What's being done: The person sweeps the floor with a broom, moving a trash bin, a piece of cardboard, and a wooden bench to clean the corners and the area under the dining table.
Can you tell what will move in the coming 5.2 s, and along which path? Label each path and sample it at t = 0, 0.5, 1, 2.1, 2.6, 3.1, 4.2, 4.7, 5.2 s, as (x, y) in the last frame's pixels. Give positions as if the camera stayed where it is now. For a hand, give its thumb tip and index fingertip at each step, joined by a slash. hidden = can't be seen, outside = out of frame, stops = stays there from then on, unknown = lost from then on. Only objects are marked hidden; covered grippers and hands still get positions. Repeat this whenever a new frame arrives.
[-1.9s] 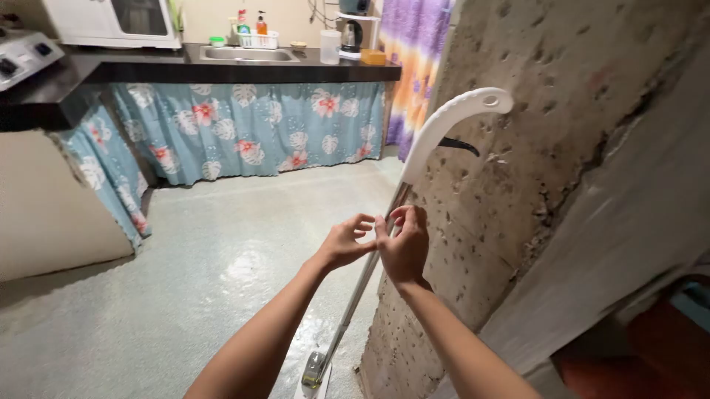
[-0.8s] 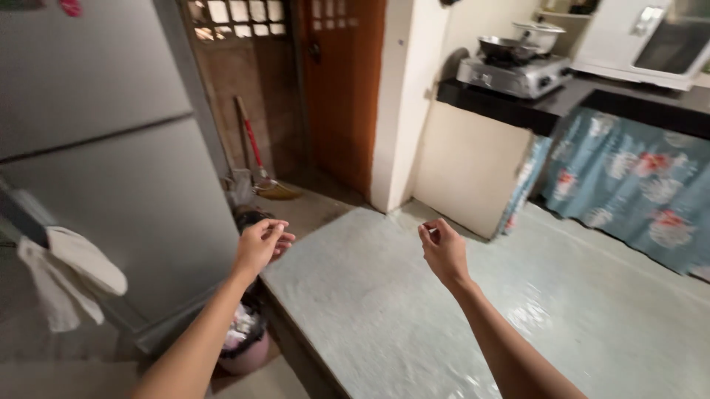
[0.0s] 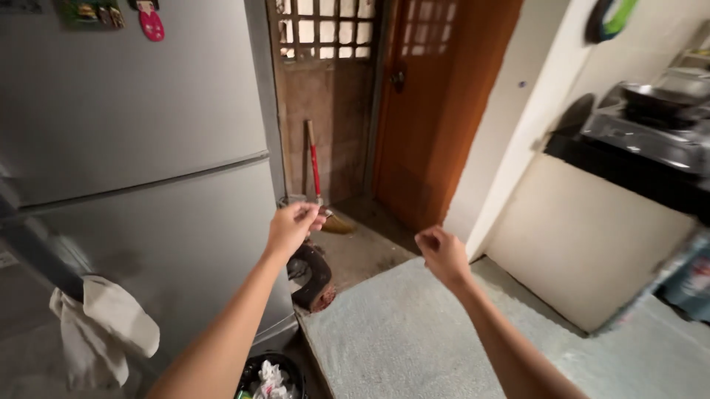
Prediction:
straw broom with red handle: (316, 180) (316, 180) (316, 180) (313, 218) (313, 216) (342, 192) (364, 289) (278, 354) (188, 382)
left hand: (314, 208)/(318, 210) (314, 199)/(319, 200) (327, 189)/(331, 188) (303, 197)/(297, 187) (303, 211)/(301, 201) (357, 185)/(350, 177) (389, 215)/(380, 212) (280, 268)/(265, 253) (232, 334)/(216, 320)
right hand: (418, 237)/(420, 238) (384, 218)/(386, 217) (372, 200)/(373, 200) (322, 202)/(321, 194) (336, 214)/(333, 206) (346, 210)/(353, 200) (371, 247)/(374, 229) (265, 298)/(269, 286) (222, 356)/(228, 342)

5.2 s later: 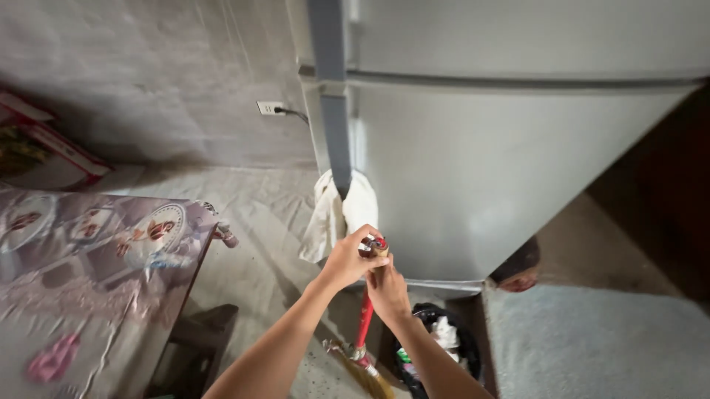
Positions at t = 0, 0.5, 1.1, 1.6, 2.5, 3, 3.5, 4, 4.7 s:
straw broom with red handle: (365, 324) (362, 309) (363, 294) (358, 286) stops
pink trash bin with black liner: (442, 346) (442, 346) (442, 346) (442, 346) (415, 369) (419, 370) (477, 329) (571, 353) (580, 397)
left hand: (387, 261)/(377, 239) (390, 269)/(385, 255) (382, 261)/(370, 241) (388, 313)/(381, 306) (367, 343)/(350, 327) (366, 330)/(353, 317) (399, 272)/(400, 273) (461, 298)/(461, 296) outside
right hand: (368, 268)/(376, 258) (381, 281)/(390, 270) (404, 294)/(415, 281) (458, 361)/(464, 351) outside outside (521, 395)/(528, 388) outside outside

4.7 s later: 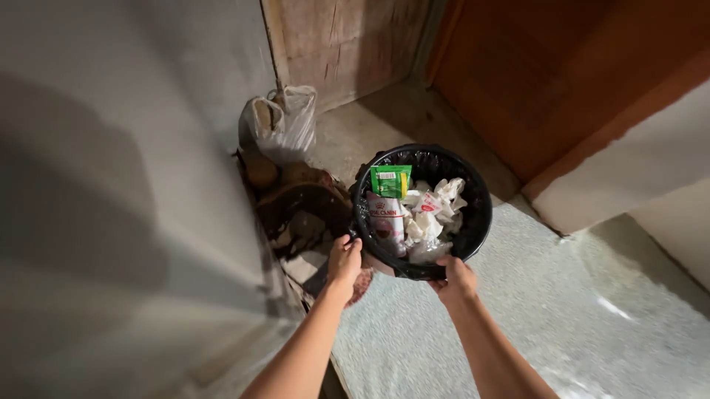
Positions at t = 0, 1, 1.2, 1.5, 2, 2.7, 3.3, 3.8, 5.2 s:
pink trash bin with black liner: (422, 213) (410, 197) stops
small brown cardboard piece: outside outside outside outside outside outside outside (430, 376) (400, 193)
left hand: (359, 238)/(357, 237) (359, 206)/(358, 202) (364, 231)/(363, 227) (353, 313)/(355, 307) outside outside outside outside (332, 228)/(342, 229)
right hand: (441, 261)/(443, 257) (415, 236)/(422, 247) (406, 270)/(414, 267) (399, 346)/(401, 327) outside outside outside outside (440, 233)/(448, 232)

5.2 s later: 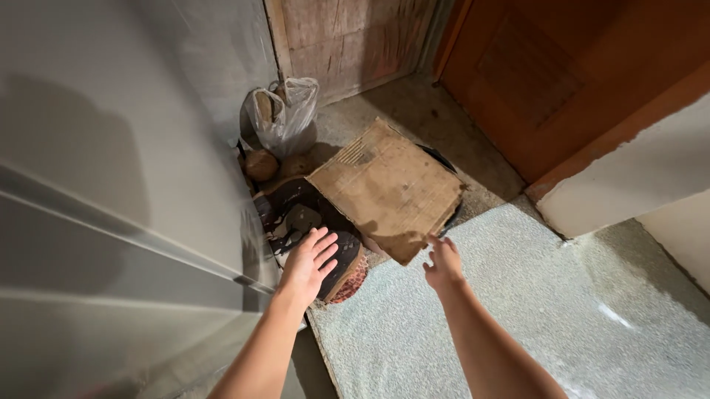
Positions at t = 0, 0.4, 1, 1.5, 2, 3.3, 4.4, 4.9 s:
left hand: (314, 230)/(326, 230) (329, 250)/(331, 238) outside outside outside unknown
right hand: (430, 238)/(440, 237) (384, 252)/(379, 252) outside outside outside unknown

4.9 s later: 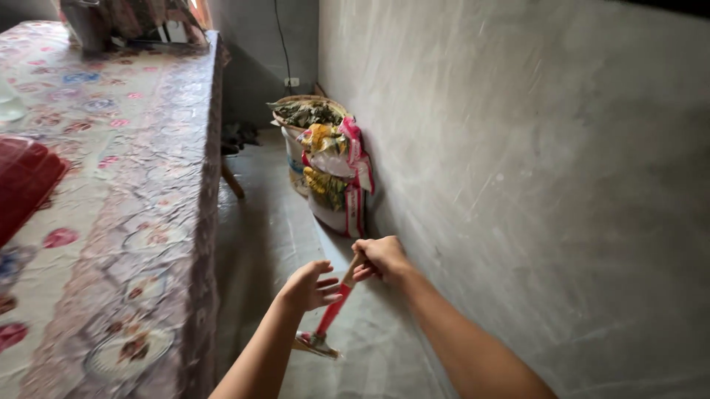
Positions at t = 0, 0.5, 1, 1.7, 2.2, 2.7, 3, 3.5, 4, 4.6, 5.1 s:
straw broom with red handle: (330, 315) (314, 200) (300, 157) (287, 121) (258, 112) (268, 130) (276, 142) (251, 151) (244, 143) (259, 151) (277, 164)
left hand: (328, 262)/(332, 269) (316, 187)/(317, 198) (312, 145)/(312, 140) (291, 100)/(292, 101) (257, 89)/(259, 93) (239, 100)/(244, 105) (235, 116)/(238, 119) (234, 128)/(237, 132) (232, 129)/(235, 133) (236, 130)/(239, 134) (235, 137)/(238, 141)
right hand: (358, 242)/(356, 253) (332, 154)/(330, 167) (303, 100)/(304, 111) (288, 96)/(289, 96) (257, 86)/(258, 86) (263, 112)/(264, 111) (269, 127)/(270, 130) (259, 124)/(260, 126) (244, 129)/(248, 132) (264, 127)/(270, 129) (276, 149)/(280, 151)

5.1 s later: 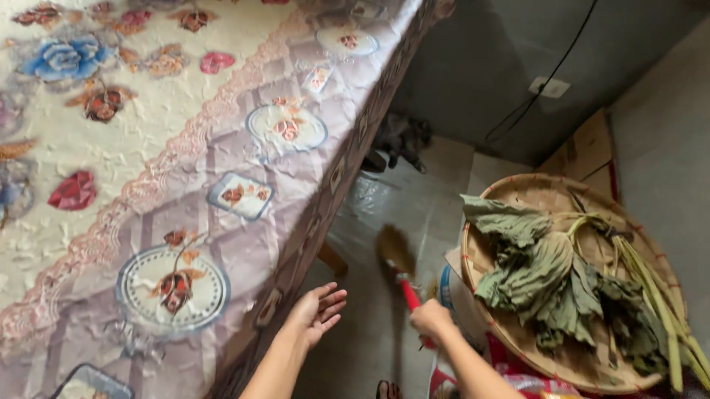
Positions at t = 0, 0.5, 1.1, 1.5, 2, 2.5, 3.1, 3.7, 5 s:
straw broom with red handle: (409, 293) (417, 317) (417, 311) (447, 201) (464, 150) (512, 123) (502, 116) (540, 132) (562, 186)
left hand: (328, 288)/(336, 285) (341, 321)/(351, 316) (373, 281)/(377, 265) (398, 174)/(404, 176) (427, 110)/(433, 116) (463, 114)/(467, 115) (493, 110)/(495, 117) (500, 114)/(503, 121) (505, 116)/(507, 122)
right hand: (415, 319)/(421, 320) (447, 337)/(455, 348) (454, 307)/(449, 309) (455, 201)/(452, 206) (469, 153)/(463, 165) (513, 134)/(510, 141) (503, 132)/(501, 135) (535, 138)/(535, 142) (548, 189)/(543, 193)

